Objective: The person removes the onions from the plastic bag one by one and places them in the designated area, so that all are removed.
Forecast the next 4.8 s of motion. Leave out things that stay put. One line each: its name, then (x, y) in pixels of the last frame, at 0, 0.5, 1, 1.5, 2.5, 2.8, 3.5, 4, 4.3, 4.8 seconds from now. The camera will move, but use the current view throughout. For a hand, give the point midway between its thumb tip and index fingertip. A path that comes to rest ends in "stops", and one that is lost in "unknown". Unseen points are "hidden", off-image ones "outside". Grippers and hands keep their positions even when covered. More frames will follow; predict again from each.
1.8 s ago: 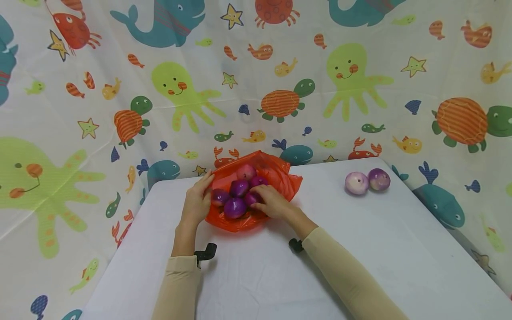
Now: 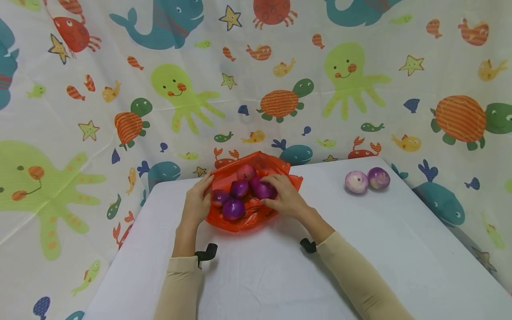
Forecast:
dark magenta onion: (265, 190) (269, 185) (275, 177) (285, 169) (308, 164) (317, 164) (320, 168) (323, 171) (324, 172) (328, 175)
right hand: (256, 192) (259, 187) (265, 178) (276, 171) (299, 165) (307, 164) (311, 167) (315, 170) (317, 171) (320, 175)

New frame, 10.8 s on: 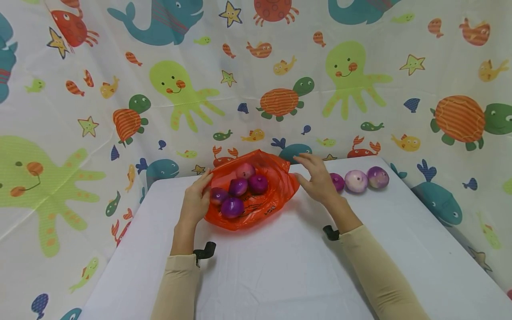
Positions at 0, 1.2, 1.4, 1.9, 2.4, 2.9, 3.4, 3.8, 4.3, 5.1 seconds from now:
right hand: (289, 166) (248, 188) (242, 191) (232, 198) (229, 200) (223, 207) (223, 209) (224, 210) (225, 210) (228, 204)

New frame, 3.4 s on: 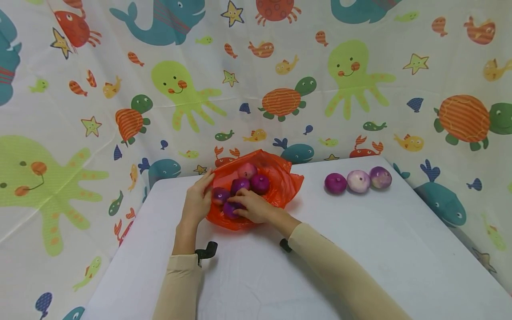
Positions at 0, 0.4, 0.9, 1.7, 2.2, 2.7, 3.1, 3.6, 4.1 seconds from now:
violet purple onion: (233, 209) (234, 209) (236, 209) (239, 203) (249, 192) (259, 185) (266, 181) (279, 169) (290, 162)
right hand: (225, 209) (226, 210) (227, 210) (230, 204) (240, 194) (250, 190) (258, 182) (271, 171) (282, 164)

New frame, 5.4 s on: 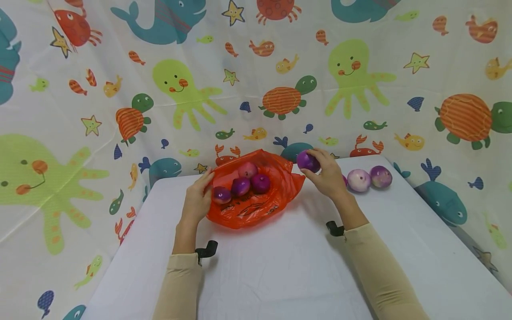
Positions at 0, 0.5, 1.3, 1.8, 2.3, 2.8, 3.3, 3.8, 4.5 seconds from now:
violet purple onion: (308, 161) (312, 163) (313, 169) (314, 171) (313, 175) (313, 180) stops
right hand: (300, 161) (304, 163) (307, 168) (308, 171) (307, 175) (307, 180) (306, 182) stops

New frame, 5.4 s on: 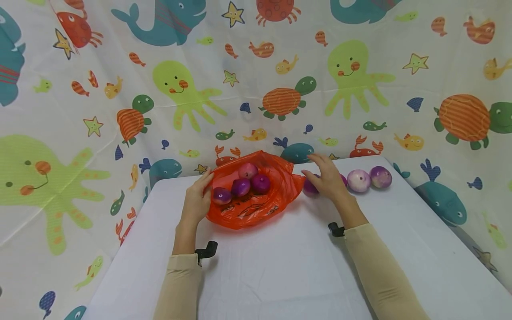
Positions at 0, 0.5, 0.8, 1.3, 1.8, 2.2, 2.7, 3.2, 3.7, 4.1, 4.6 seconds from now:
right hand: (300, 165) (289, 165) (282, 167) (263, 174) (250, 178) (244, 181) (241, 184) (247, 182) (251, 185) stops

